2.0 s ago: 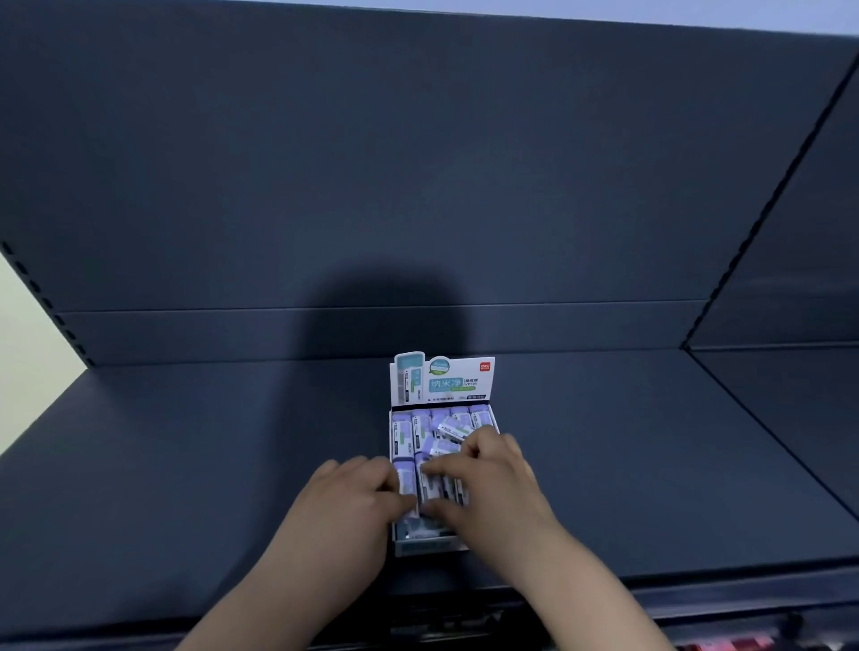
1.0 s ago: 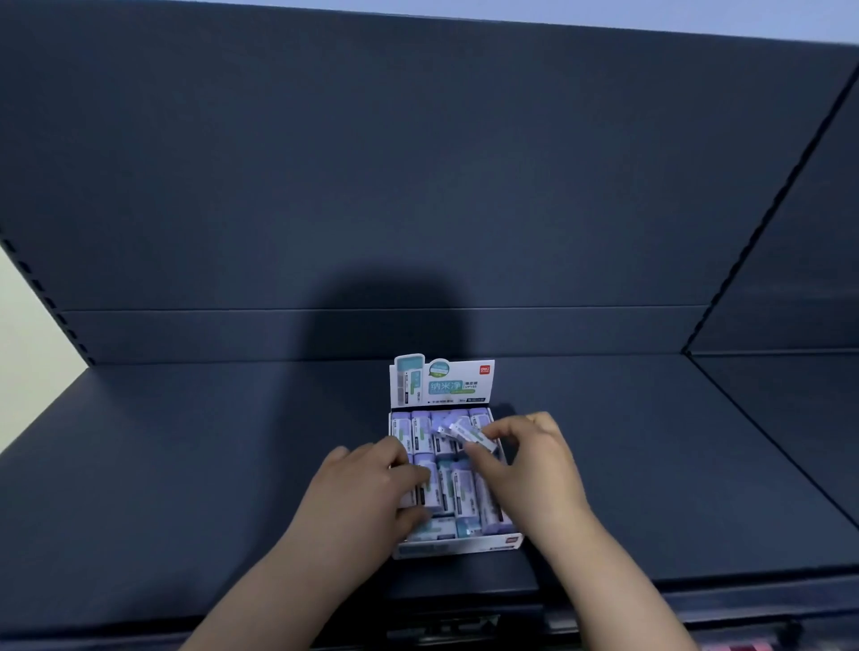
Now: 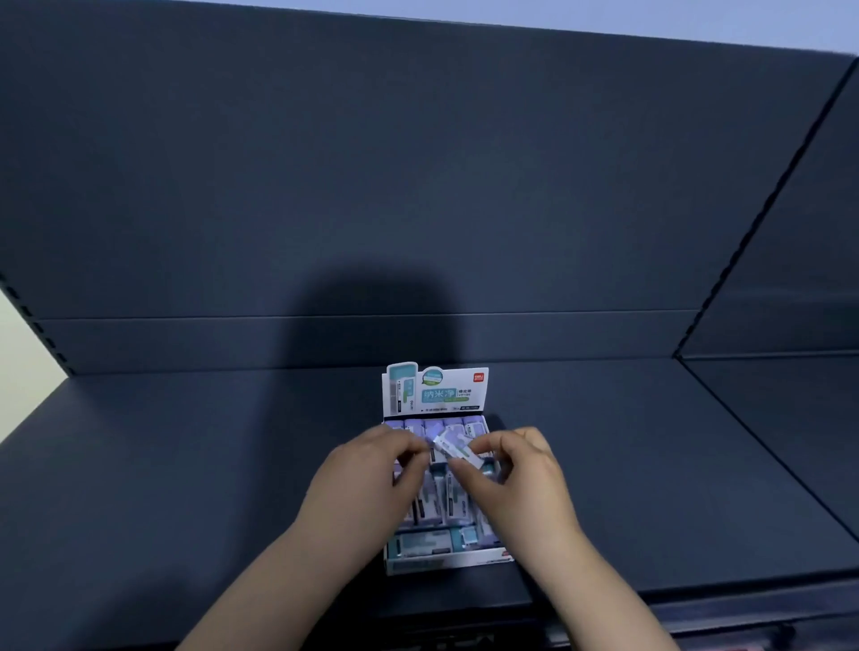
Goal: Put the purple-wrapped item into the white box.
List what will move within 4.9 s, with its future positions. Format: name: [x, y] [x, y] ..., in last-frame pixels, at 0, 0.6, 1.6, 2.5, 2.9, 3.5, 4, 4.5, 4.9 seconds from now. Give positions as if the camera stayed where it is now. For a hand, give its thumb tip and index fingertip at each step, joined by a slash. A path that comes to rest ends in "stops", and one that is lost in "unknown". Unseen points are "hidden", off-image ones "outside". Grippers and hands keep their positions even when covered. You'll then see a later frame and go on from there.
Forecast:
purple-wrapped eraser: [459, 450] [441, 447] [420, 487] [439, 470] [440, 485] [448, 488] [448, 498] [446, 493] [444, 489]
purple-wrapped eraser: hidden hidden [457, 484] [466, 461] [466, 463] [475, 464] [467, 458] [439, 465] [405, 465]
purple-wrapped eraser: [456, 499] [456, 499] [456, 499] [456, 499] [456, 499] [456, 499] [456, 499] [456, 499] [475, 509]
left hand: [431, 450]/[437, 447] [458, 482]/[441, 408] [452, 505]/[442, 428] [470, 511]/[452, 427] [469, 514]/[433, 438] [473, 513]/[450, 428] [461, 459]/[448, 416] [465, 470]/[432, 394] [428, 463]/[399, 396]
right hand: [451, 460]/[467, 454] [446, 452]/[443, 470] [445, 504]/[449, 458] [492, 454]/[480, 437] [492, 451]/[481, 446] [500, 451]/[489, 449] [494, 454]/[482, 452] [453, 480]/[467, 483] [466, 537]/[463, 477]

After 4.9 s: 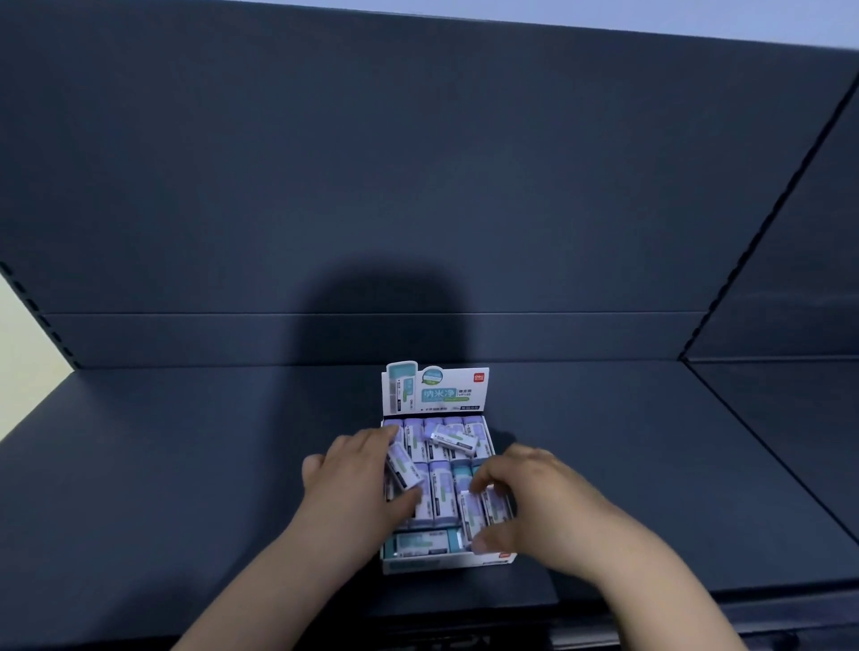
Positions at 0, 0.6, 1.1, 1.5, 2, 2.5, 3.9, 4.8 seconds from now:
purple-wrapped eraser: [452, 439] [452, 439] [452, 439] [457, 446] [479, 505] [471, 533] [478, 532] [478, 532]
purple-wrapped eraser: [404, 464] [401, 467] [400, 469] [410, 486] [416, 495] [416, 537] stops
purple-wrapped eraser: [470, 511] [463, 488] stops
purple-wrapped eraser: [495, 507] [492, 506] [486, 485] stops
left hand: [427, 463]/[398, 396] [424, 469]/[397, 400] [423, 476]/[394, 402] [447, 509]/[414, 420] [424, 504]/[421, 485] [429, 545]/[426, 506] [391, 479]/[401, 445] [419, 503]/[409, 452]
right hand: [463, 539]/[461, 478] [485, 530]/[492, 495] [455, 457]/[471, 425] [446, 442]/[456, 424] [466, 507]/[470, 485] [469, 526]/[465, 501] [485, 467]/[487, 460] [457, 499]/[477, 457]

